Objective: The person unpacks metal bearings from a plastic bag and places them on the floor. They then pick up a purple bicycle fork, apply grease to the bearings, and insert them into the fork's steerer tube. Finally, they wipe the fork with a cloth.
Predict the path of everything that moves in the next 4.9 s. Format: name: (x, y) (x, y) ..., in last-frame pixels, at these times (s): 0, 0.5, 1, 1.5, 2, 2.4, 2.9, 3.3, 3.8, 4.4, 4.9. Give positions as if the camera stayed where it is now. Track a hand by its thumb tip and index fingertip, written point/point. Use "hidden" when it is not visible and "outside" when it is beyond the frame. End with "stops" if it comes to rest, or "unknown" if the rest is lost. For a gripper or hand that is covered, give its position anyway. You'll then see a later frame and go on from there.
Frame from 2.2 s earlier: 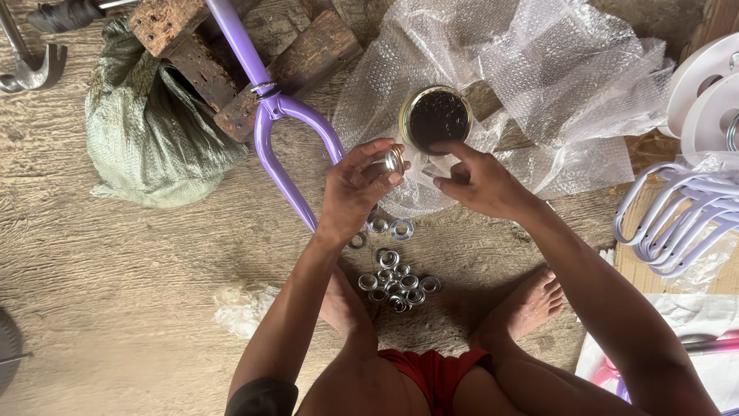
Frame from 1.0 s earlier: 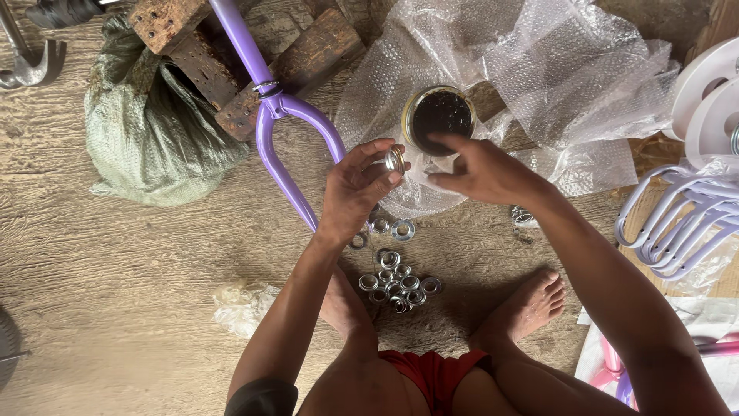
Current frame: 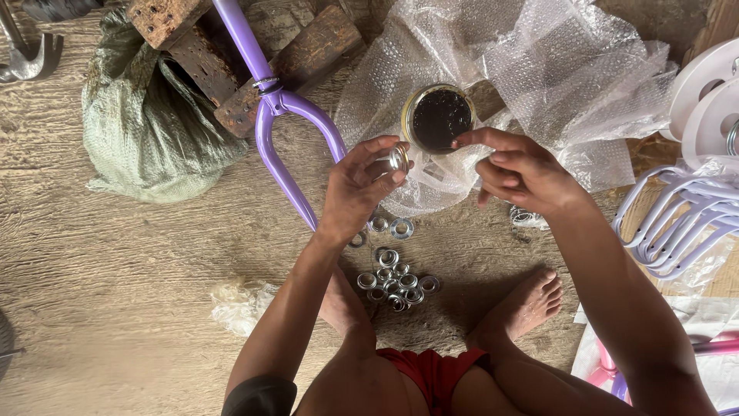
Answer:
silver bearing cup ring: (397, 161) (424, 177) (422, 179) (439, 205) (423, 190) (394, 175) (396, 165) (395, 168) (404, 168) stops
left hand: (400, 176)/(395, 143) (417, 196)/(420, 156) (422, 198)/(421, 159) (445, 226)/(440, 188) (416, 205)/(424, 164) (373, 176)/(409, 159) (385, 177)/(397, 145) (391, 187)/(395, 151) (404, 190)/(402, 148) stops
right hand: (492, 156)/(456, 142) (489, 230)/(455, 177) (450, 235)/(437, 181) (472, 268)/(455, 220) (577, 180)/(510, 136) (490, 176)/(495, 121) (443, 192)/(450, 127) (429, 188)/(435, 147) (466, 165)/(448, 135) (442, 175)/(433, 145) (469, 173)/(443, 150)

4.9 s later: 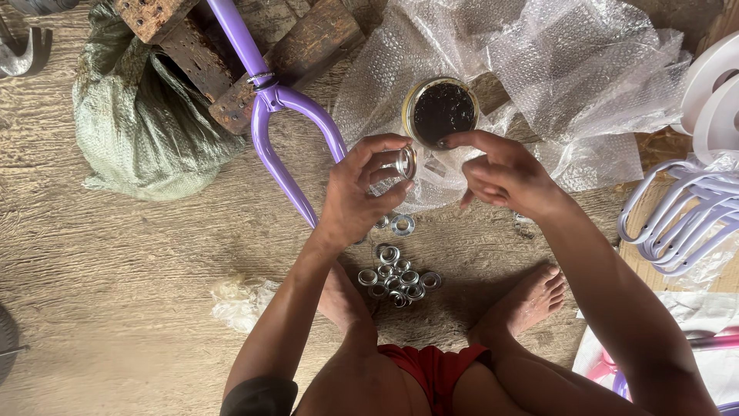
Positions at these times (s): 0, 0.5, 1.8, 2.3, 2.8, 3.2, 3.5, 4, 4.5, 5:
silver bearing cup ring: (405, 162) (422, 174) (457, 198) (428, 204) (416, 201) (430, 190) (446, 185) (450, 187) (447, 194) (418, 196)
left hand: (408, 185)/(403, 145) (426, 192)/(420, 156) (448, 205)/(462, 191) (416, 233)/(425, 177) (402, 226)/(421, 173) (428, 217)/(427, 147) (445, 205)/(452, 154) (454, 207)/(461, 156) (448, 210)/(454, 165) (425, 211)/(421, 168)
right hand: (472, 169)/(445, 144) (448, 227)/(439, 178) (557, 190)/(492, 185) (512, 147)/(499, 103) (453, 188)/(452, 145) (468, 192)/(470, 153) (504, 190)/(514, 147) (565, 183)/(613, 139) (557, 199)/(586, 165) (453, 277)/(458, 239)

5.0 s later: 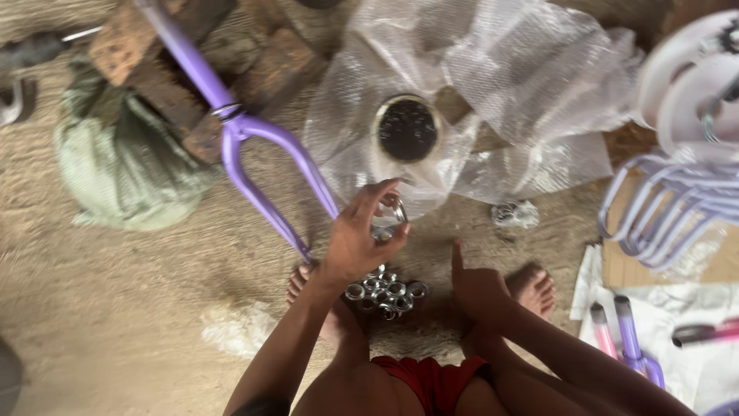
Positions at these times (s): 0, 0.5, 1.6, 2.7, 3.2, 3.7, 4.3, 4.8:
silver bearing cup ring: (396, 208) (309, 185) (209, 148) (567, 209) (578, 230) (556, 244) (538, 241) (546, 249)
purple bicycle fork: (237, 124) (237, 124) (249, 127) (552, 246) (554, 242) (544, 244) (543, 254) (551, 264)
left hand: (405, 222)/(396, 181) (329, 190)/(294, 154) (226, 161)/(182, 135) (529, 257)/(571, 71) (546, 261)/(611, 89) (531, 272)/(560, 111) (531, 277)/(528, 136) (546, 268)/(545, 138)
right hand: (446, 285)/(447, 246) (454, 331)/(430, 304) (317, 129)/(334, 68) (548, 219)/(628, 154) (553, 224)/(629, 163) (540, 230)/(612, 162) (523, 237)/(590, 161) (523, 249)/(566, 164)

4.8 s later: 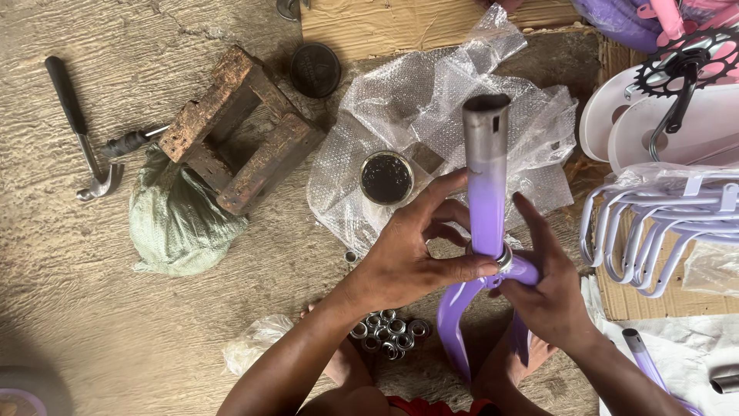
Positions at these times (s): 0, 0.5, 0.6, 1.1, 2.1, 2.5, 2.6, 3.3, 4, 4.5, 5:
silver bearing cup ring: (490, 259) (473, 265) (466, 261) (480, 260) (516, 268) (507, 274) (503, 271) (526, 302) (641, 249) hidden hidden
purple bicycle fork: (492, 270) (475, 276) (469, 271) (484, 271) (517, 283) (513, 287) (511, 285) (521, 317) (623, 264) (655, 281) outside
left hand: (490, 275)/(477, 170) (453, 260)/(471, 177) (435, 247)/(439, 161) (483, 291)/(451, 169) (501, 295)/(487, 173) (500, 297)/(488, 166) (506, 304)/(489, 169) (475, 269)/(489, 154) (307, 151)/(268, 118) (280, 178)/(261, 133) (149, 77)/outside
right hand: (500, 275)/(525, 195) (489, 281)/(504, 202) (489, 276)/(518, 194) (498, 279)/(528, 195) (503, 280)/(507, 233) (503, 280)/(502, 241) (504, 277)/(502, 237) (500, 310)/(499, 271) (594, 265)/(619, 191) (650, 249)/(682, 187) outside

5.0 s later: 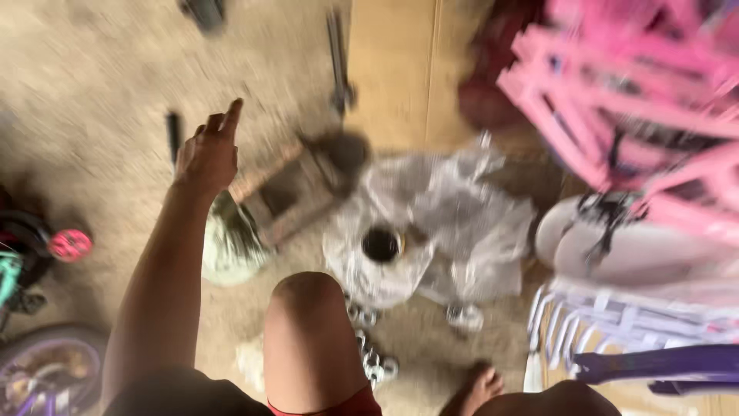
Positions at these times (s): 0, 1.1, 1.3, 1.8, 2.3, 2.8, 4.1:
silver bearing cup ring: hidden hidden hidden outside (485, 361) (450, 336) hidden
purple bicycle fork: (676, 365) (598, 239) (566, 307) (494, 411) (467, 356) (439, 338) (559, 306)
maroon cloth: (494, 75) (494, 75) (505, 75) (473, 26) (498, 214) (417, 276) (467, 278)
left hand: (234, 151)/(237, 96) (477, 106)/(510, 51) (490, 89)/(521, 62) outside (534, 203)/(585, 212) (415, 335)/(442, 352) (575, 305)/(561, 307)
right hand: (660, 332)/(706, 284) (636, 242)/(707, 226) (608, 324)/(691, 331) (493, 395)/outside (442, 363)/outside (417, 347)/outside (376, 276)/(388, 270)

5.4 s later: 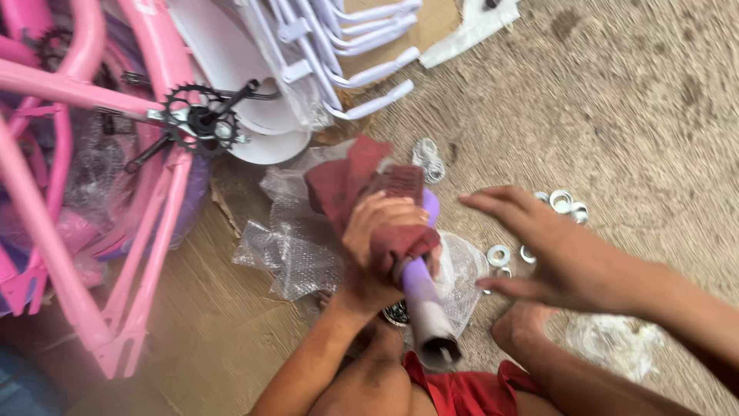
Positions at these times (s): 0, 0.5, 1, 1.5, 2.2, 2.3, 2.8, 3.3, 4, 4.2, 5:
purple bicycle fork: (411, 263) (436, 266) (427, 235) (424, 209) (403, 221) (402, 216) (407, 206) (399, 203) (393, 183) (388, 182) (398, 189)
maroon cloth: (367, 202) (360, 197) (358, 203) (371, 206) (356, 184) (356, 182) (352, 178) (346, 185) (351, 198) (353, 205) (354, 172)
left hand: (441, 245)/(418, 228) (446, 258)/(427, 209) (431, 235)/(420, 195) (387, 244)/(326, 173) (444, 227)/(423, 187) (438, 224)/(417, 182) (435, 211)/(414, 169) (429, 219)/(390, 166) (432, 170)/(415, 151) (423, 170)/(409, 148) (433, 183)/(412, 156)
right hand: (487, 295)/(459, 197) (406, 299)/(369, 239) (396, 261)/(379, 220) (406, 244)/(383, 166) (426, 240)/(410, 123) (433, 243)/(402, 144) (425, 219)/(411, 180) (428, 202)/(411, 177) (446, 210)/(456, 145) (457, 264)/(420, 218) (391, 230)/(385, 225)

